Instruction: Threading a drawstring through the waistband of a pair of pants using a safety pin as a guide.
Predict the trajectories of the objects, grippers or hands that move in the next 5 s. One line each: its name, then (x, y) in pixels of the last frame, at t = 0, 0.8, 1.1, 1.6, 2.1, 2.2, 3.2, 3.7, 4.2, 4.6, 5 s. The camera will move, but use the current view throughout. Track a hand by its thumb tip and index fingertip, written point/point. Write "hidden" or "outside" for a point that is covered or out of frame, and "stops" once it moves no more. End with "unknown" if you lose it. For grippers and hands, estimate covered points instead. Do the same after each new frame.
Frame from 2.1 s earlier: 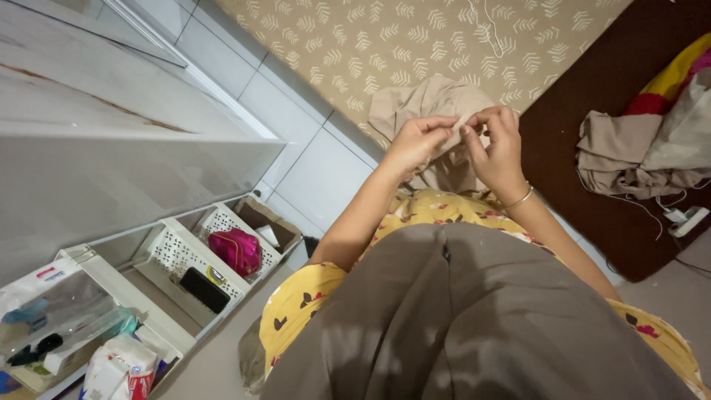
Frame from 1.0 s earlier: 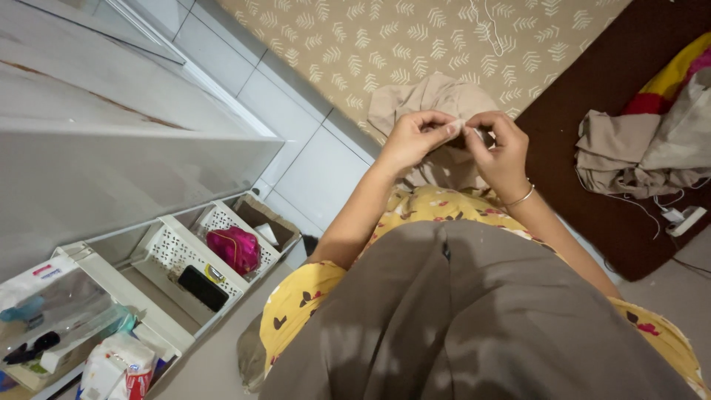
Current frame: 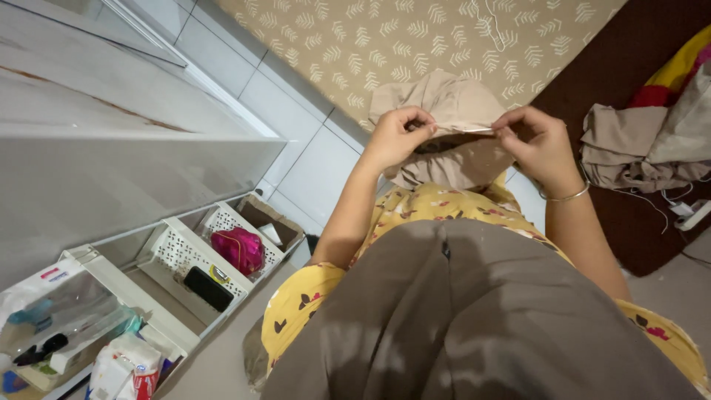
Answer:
beige pants: (447, 129) (443, 126) (440, 125) (445, 131) (451, 136) (453, 140) (454, 148) (445, 157) (444, 157) (439, 156) (453, 154)
left hand: (433, 127)/(431, 126) (450, 126)/(452, 127) (455, 121)/(458, 123) (472, 108)/(475, 104) (477, 112)/(479, 110) (476, 109)/(480, 108) (474, 104)/(477, 101) (466, 116)/(469, 117) (464, 109)/(467, 107) (455, 115)/(458, 110) (421, 108)/(417, 107)
right hand: (497, 133)/(497, 126) (458, 130)/(462, 124) (466, 124)/(471, 119) (476, 118)/(482, 109) (489, 109)/(497, 105) (490, 110)/(496, 106) (481, 117)/(487, 107) (476, 112)/(482, 104) (472, 118)/(478, 109) (468, 115)/(472, 108) (506, 127)/(504, 121)

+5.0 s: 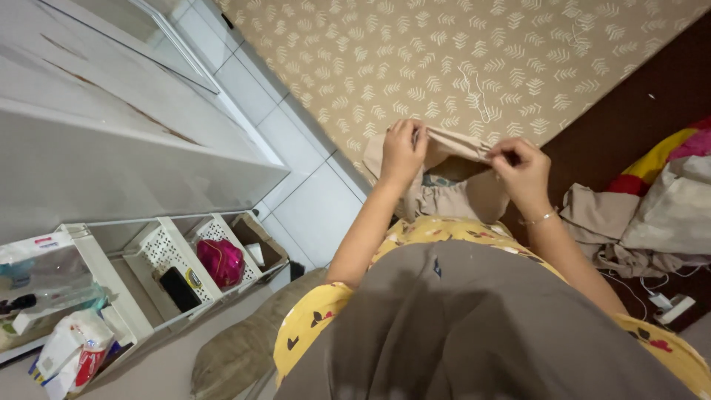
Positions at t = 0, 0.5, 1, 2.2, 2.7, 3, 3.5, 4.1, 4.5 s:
beige pants: (449, 172) (440, 179) (436, 175) (431, 171) (432, 171) (433, 171) (436, 172) stops
left hand: (425, 127)/(422, 126) (447, 153)/(449, 153) (449, 151)/(453, 146) (449, 156)/(449, 141) (451, 155)/(450, 152) (451, 154)/(453, 154) (445, 154)/(451, 155) stops
right hand: (496, 156)/(495, 150) (459, 156)/(462, 150) (454, 155)/(457, 149) (463, 147)/(466, 145) (461, 154)/(463, 151) (459, 154)/(461, 147) (454, 157)/(457, 149) (454, 156)/(455, 150) (457, 154)/(461, 149)

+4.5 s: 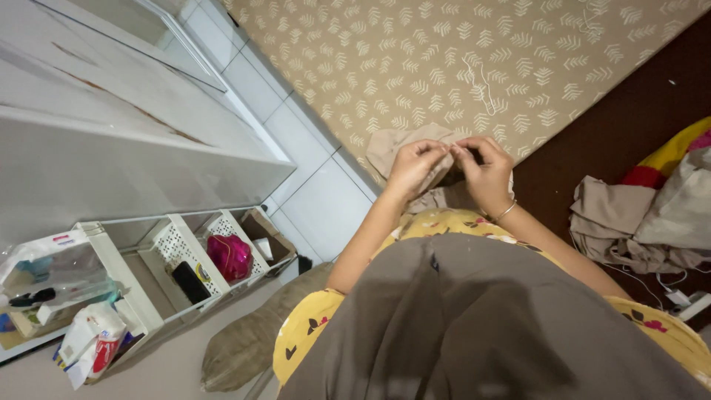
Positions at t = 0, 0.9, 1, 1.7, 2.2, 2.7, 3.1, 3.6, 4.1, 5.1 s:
left hand: (444, 149)/(449, 149) (437, 151)/(440, 150) (437, 152)/(440, 152) (442, 146)/(445, 147) (440, 156)/(438, 152) (442, 143)/(445, 142) (441, 147)/(445, 149) (440, 143)/(445, 144) (412, 144)/(411, 144) (423, 145)/(428, 144)
right hand: (456, 149)/(460, 144) (449, 156)/(451, 148) (447, 156)/(450, 149) (451, 149)/(453, 144) (456, 147)/(459, 143) (447, 153)/(452, 147) (453, 148)/(455, 143) (446, 150)/(451, 143) (490, 144)/(487, 138) (429, 157)/(428, 144)

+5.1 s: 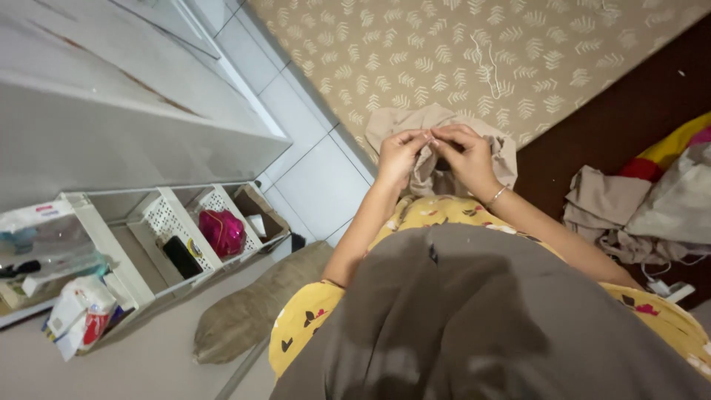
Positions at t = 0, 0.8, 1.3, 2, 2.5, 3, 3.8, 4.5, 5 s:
beige pants: (440, 149) (457, 145) (461, 148) (453, 144) (451, 143) (437, 151) stops
white drawstring: hidden (506, 162) (489, 151) (577, 123) (537, 141) (468, 141) (470, 134) stops
left hand: (428, 134)/(433, 133) (412, 131)/(414, 130) (412, 141)/(413, 141) (392, 135)/(394, 134) (413, 136)/(415, 134) (439, 133)/(443, 133) (439, 135)/(443, 133) (442, 149)/(437, 136) (443, 137)/(444, 135)
right hand: (434, 146)/(433, 133) (500, 194)/(507, 193) (505, 152)/(495, 143) (697, 102)/(662, 106) (606, 114)/(628, 111) (447, 138)/(448, 135) (453, 133)/(454, 127) stops

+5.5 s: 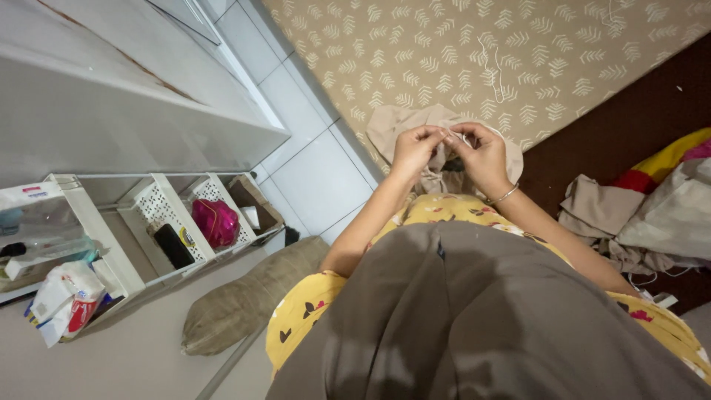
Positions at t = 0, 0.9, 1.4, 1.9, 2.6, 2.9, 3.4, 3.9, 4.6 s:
white drawstring: (464, 138) (500, 121) (496, 127) (468, 137) (503, 129) stops
left hand: (443, 131)/(448, 132) (428, 138)/(427, 134) (441, 140)/(442, 137) (441, 142)/(443, 140) (439, 137)/(443, 138) (440, 152)/(442, 146) (442, 137)/(446, 137) stops
right hand: (447, 139)/(451, 132) (512, 135)/(511, 114) (448, 145)/(449, 140) (454, 137)/(459, 134) (442, 146)/(447, 140) (456, 134)/(458, 132) (451, 136)/(452, 134) stops

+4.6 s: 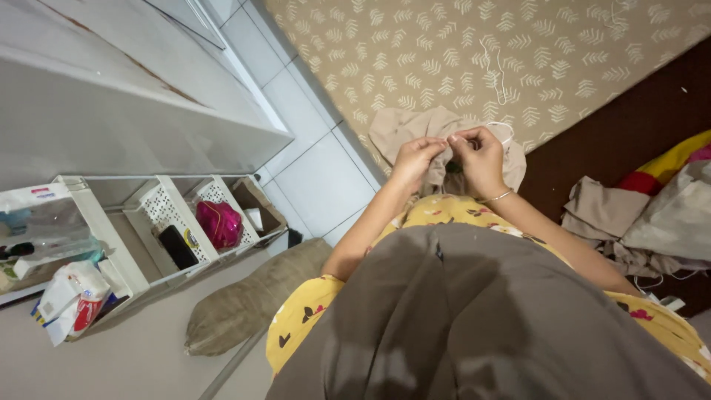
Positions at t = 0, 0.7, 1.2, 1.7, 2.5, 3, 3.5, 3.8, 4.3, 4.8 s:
white drawstring: (508, 130) (513, 145) (510, 126) (510, 130) (513, 129) (514, 129) (511, 131) (517, 140) (530, 158) (529, 190)
left hand: (443, 143)/(447, 143) (402, 135)/(401, 132) (431, 145)/(437, 143) (436, 146)/(440, 140) (447, 145)/(447, 143) (444, 145)/(446, 145) (434, 147)/(440, 147) (407, 127)/(406, 123) (369, 102)/(369, 98) (404, 139)/(408, 139)
right hand: (451, 139)/(456, 138) (500, 149)/(499, 140) (440, 147)/(443, 139) (438, 151)/(443, 144) (454, 141)/(463, 140) (452, 143)/(456, 140) (439, 156)/(443, 145) (483, 151)/(482, 138) (520, 171)/(521, 173) (512, 200)/(515, 201)

